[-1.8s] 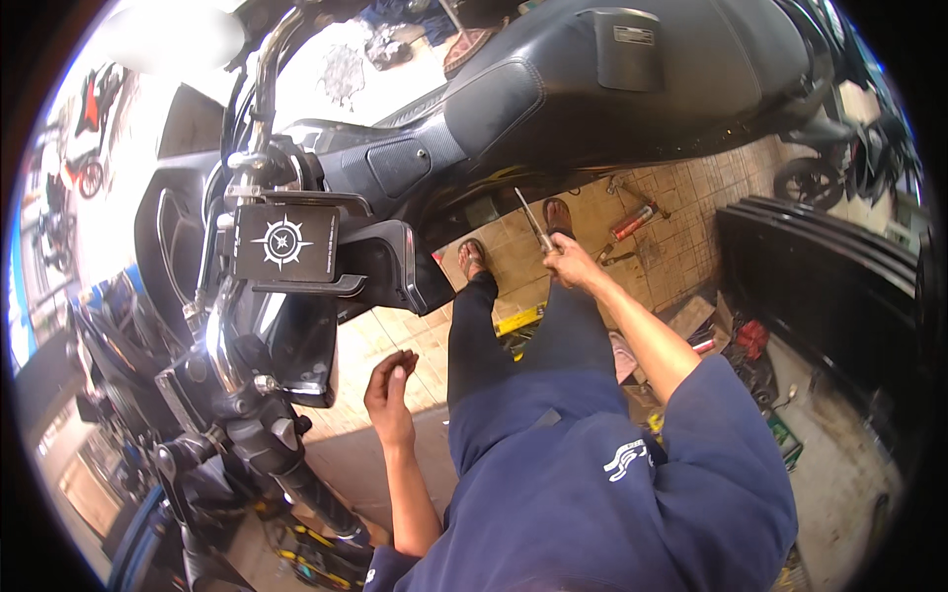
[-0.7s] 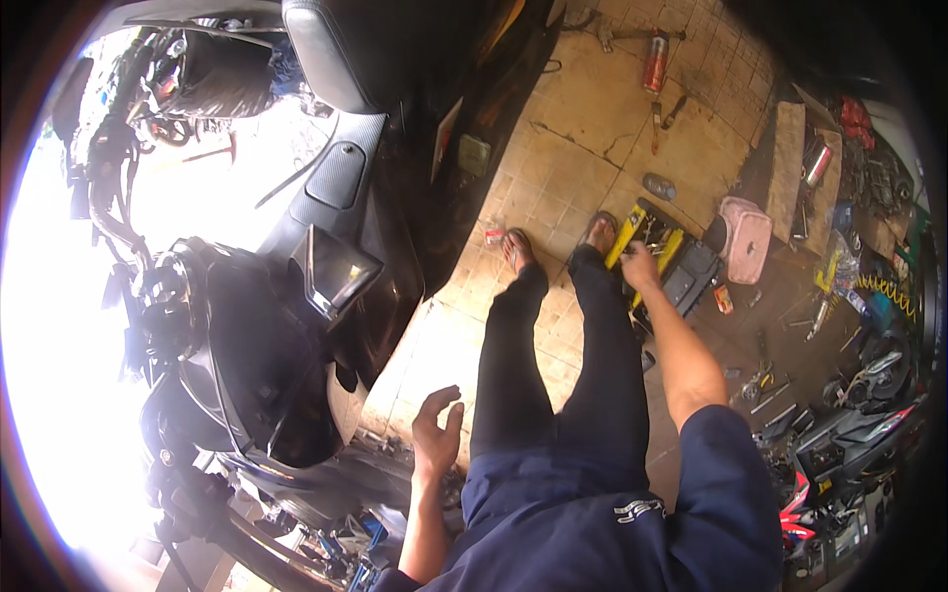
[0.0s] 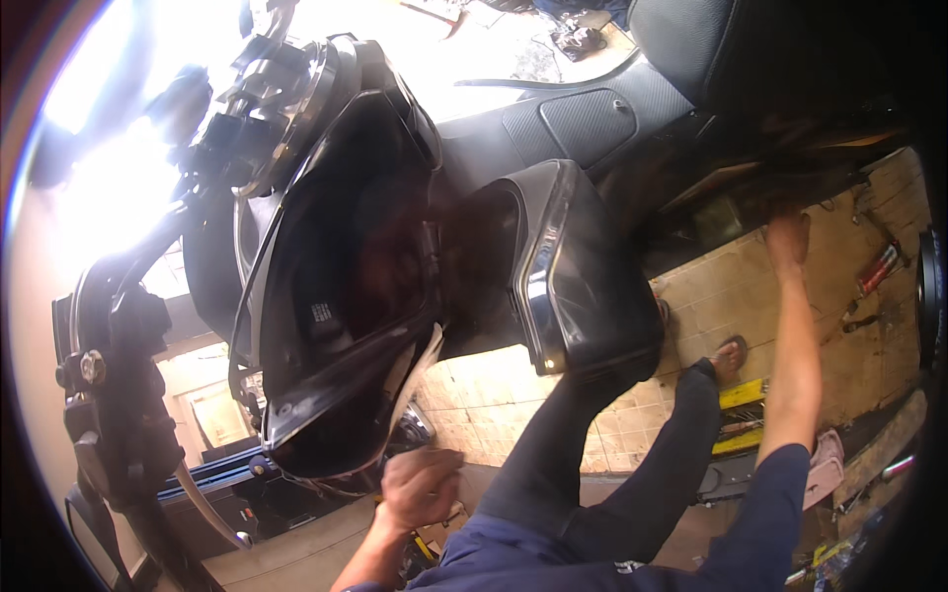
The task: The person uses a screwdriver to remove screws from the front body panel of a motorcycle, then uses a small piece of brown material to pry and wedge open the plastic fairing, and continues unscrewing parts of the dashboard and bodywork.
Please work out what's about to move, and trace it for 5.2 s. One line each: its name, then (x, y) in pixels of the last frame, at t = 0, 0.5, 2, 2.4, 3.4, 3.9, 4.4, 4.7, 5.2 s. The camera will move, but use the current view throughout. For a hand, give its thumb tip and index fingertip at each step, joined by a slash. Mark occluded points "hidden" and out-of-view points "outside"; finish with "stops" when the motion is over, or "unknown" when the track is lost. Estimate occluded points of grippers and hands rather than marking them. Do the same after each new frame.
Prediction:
left hand: (452, 471)/(459, 458) (390, 476)/(387, 460) (292, 319)/(289, 252) (291, 332)/(295, 266) (293, 347)/(292, 298) (295, 497)/(319, 471) (241, 537)/(221, 471) (278, 565)/(217, 466) outside/(317, 583)
right hand: (775, 216)/(777, 198) (780, 202)/(787, 190) (432, 226)/(444, 209) (410, 269)/(429, 254) unknown

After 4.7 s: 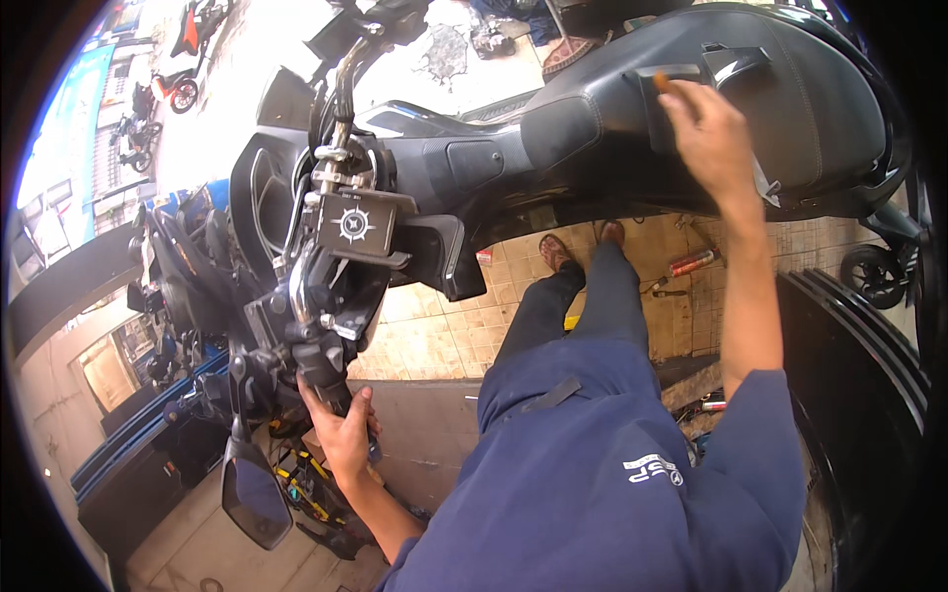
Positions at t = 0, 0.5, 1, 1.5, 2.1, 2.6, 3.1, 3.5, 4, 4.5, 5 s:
orange-brown pry tool: (667, 86) (431, 138) hidden hidden (371, 160) (483, 171) (535, 230) hidden hidden hidden hidden
motorcycle handlebar with mirrors and phone holder: (338, 175) (328, 195) (321, 202) (320, 225) (325, 211) (342, 182) (338, 162) (332, 183) stops
left hand: (364, 390)/(302, 365) (418, 401)/(377, 395) (423, 413)/(413, 421) (420, 432)/(412, 437) (428, 415)/(425, 423) (438, 374)/(377, 373) (474, 379)/(429, 347) (468, 467)/(468, 422) (290, 346)/(290, 327) (339, 364)/(347, 365) (252, 249)/(257, 249)
right hand: (670, 94)/(674, 83) (439, 142)/(437, 135) (389, 157)/(384, 163) (384, 150)/(374, 156) (376, 159)/(380, 158) (472, 188)/(477, 190) (538, 243)/(543, 249) (593, 329)/(606, 327) (514, 337)/(532, 329) (413, 337)/(432, 339) (231, 222)/(243, 215)

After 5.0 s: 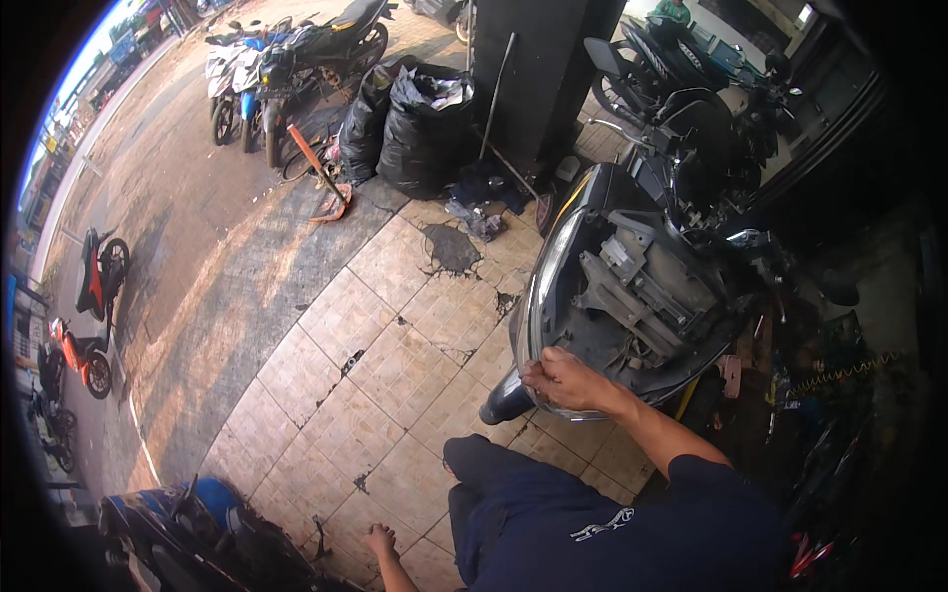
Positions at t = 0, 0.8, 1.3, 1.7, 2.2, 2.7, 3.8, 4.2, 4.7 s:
orange-brown pry tool: hidden hidden (665, 183) (632, 221) (630, 217) (640, 219) (642, 218) (643, 217) hidden
glossy black fairing panel: hidden (604, 194) (613, 201) (629, 209) (612, 227) hidden hidden (622, 197) (628, 225)
left hand: (380, 521)/(381, 520) (586, 191)/(582, 174) (618, 204)/(613, 199) (610, 195)/(626, 215) (635, 217)/(623, 235) (610, 213)/(616, 241) (618, 189)/(620, 227) (633, 187)/(627, 219) (613, 208)/(610, 224)
right hand: (535, 378)/(533, 370) (652, 161)/(646, 159) (667, 177)/(669, 180) (628, 222)/(634, 224) (628, 218)/(636, 221) (646, 221)/(648, 220) (615, 201)/(614, 203) (652, 217)/(652, 220) (627, 192)/(630, 195)

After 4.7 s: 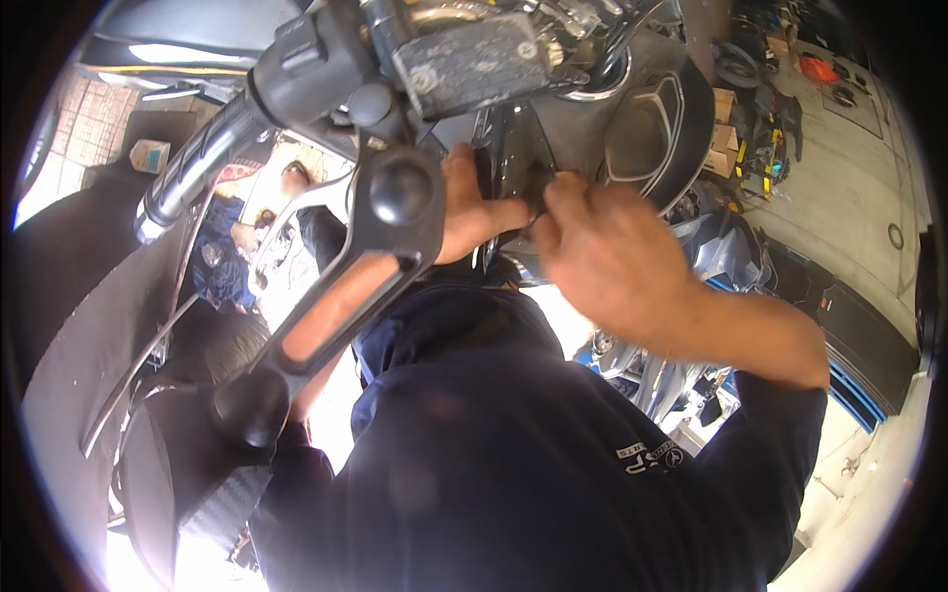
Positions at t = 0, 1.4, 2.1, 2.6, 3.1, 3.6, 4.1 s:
orange-brown pry tool: hidden hidden (590, 145) (587, 261) (544, 287) (480, 219) (426, 165)
glossy black fairing panel: (515, 166) (501, 197) (513, 188) (502, 197) (506, 190) (436, 143) (504, 205)
left hand: (516, 216)/(467, 175) (499, 218)/(478, 152) (498, 203)/(482, 152) (477, 250)/(465, 143) (470, 234)/(451, 140) (471, 201)/(480, 161) (475, 130)/(483, 134)
right hand: (572, 242)/(577, 233) (557, 224)/(565, 202) (576, 145)/(571, 154) (618, 248)/(605, 257) (554, 303)/(561, 298) (409, 277)/(403, 250) (394, 171)/(432, 166)

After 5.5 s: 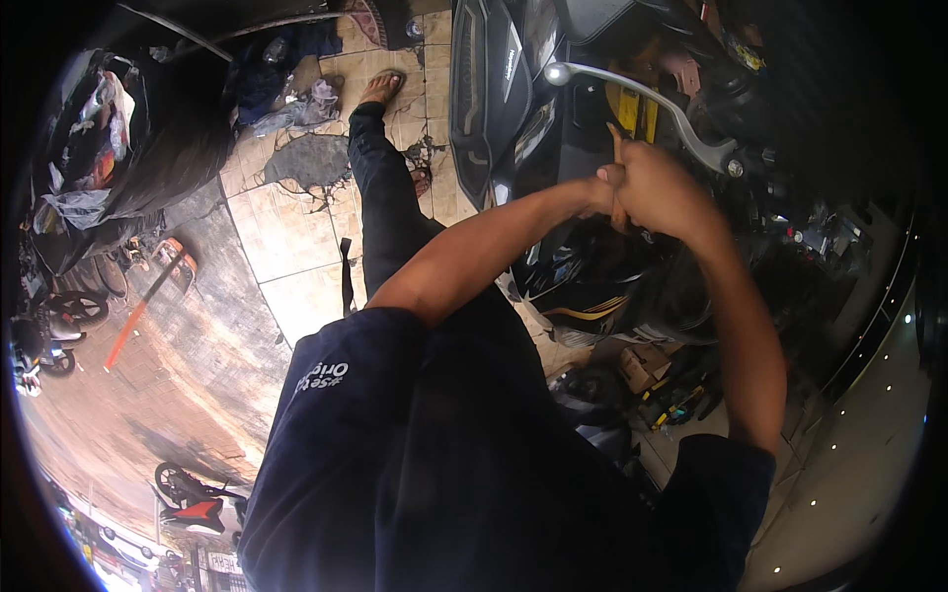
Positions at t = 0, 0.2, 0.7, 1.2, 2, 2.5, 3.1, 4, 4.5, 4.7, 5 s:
orange-brown pry tool: (618, 178) (603, 166) (603, 166) (603, 167) hidden hidden hidden (711, 265) hidden hidden hidden
glossy black fairing panel: (600, 255) (592, 255) (579, 260) (580, 248) (582, 256) (566, 264) (569, 254) (606, 233) (609, 234) (611, 239) (615, 221)
left hand: (648, 210)/(647, 214) (647, 207)/(646, 213) (651, 207)/(637, 213) (636, 208)/(640, 210) (642, 208)/(639, 211) (653, 219)/(628, 230) (654, 216)/(636, 219) (681, 180)/(663, 183) (646, 174)/(633, 169) (654, 179)/(643, 174) (666, 184)/(654, 184)
right hand: (600, 167)/(622, 178) (592, 173)/(608, 172) (588, 236)/(584, 224) (585, 162)/(595, 166) (575, 196)/(579, 193) (580, 248)/(575, 238) (584, 254)/(576, 244) (710, 272)/(715, 267) (684, 250)/(696, 249) (680, 255)/(701, 246) (673, 230)/(700, 222)

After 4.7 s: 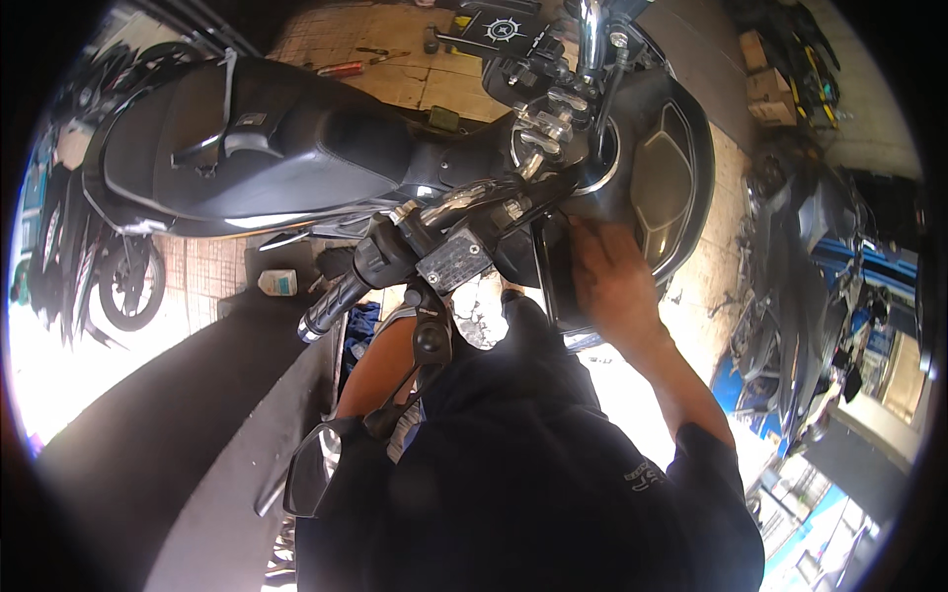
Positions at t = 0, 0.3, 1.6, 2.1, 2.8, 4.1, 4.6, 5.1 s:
orange-brown pry tool: hidden hidden hidden hidden hidden (649, 336) (494, 287) (494, 230)
glossy black fairing panel: (563, 271) (546, 268) (563, 294) (559, 292) (587, 257) (595, 250) (595, 250) hidden
left hand: (515, 221)/(516, 207) (518, 221)/(526, 202) (547, 219)/(544, 220) (526, 200)/(520, 187) (523, 176)/(525, 168) (512, 153)/(512, 151) (509, 170)/(504, 164) (517, 177)/(524, 176)
right hand: (578, 262)/(577, 234) (548, 274)/(549, 239) (577, 245)/(576, 237) (573, 246)/(565, 234) (596, 213)/(594, 202) (652, 403)/(666, 387) (480, 296)/(490, 287) (496, 237)/(495, 218)

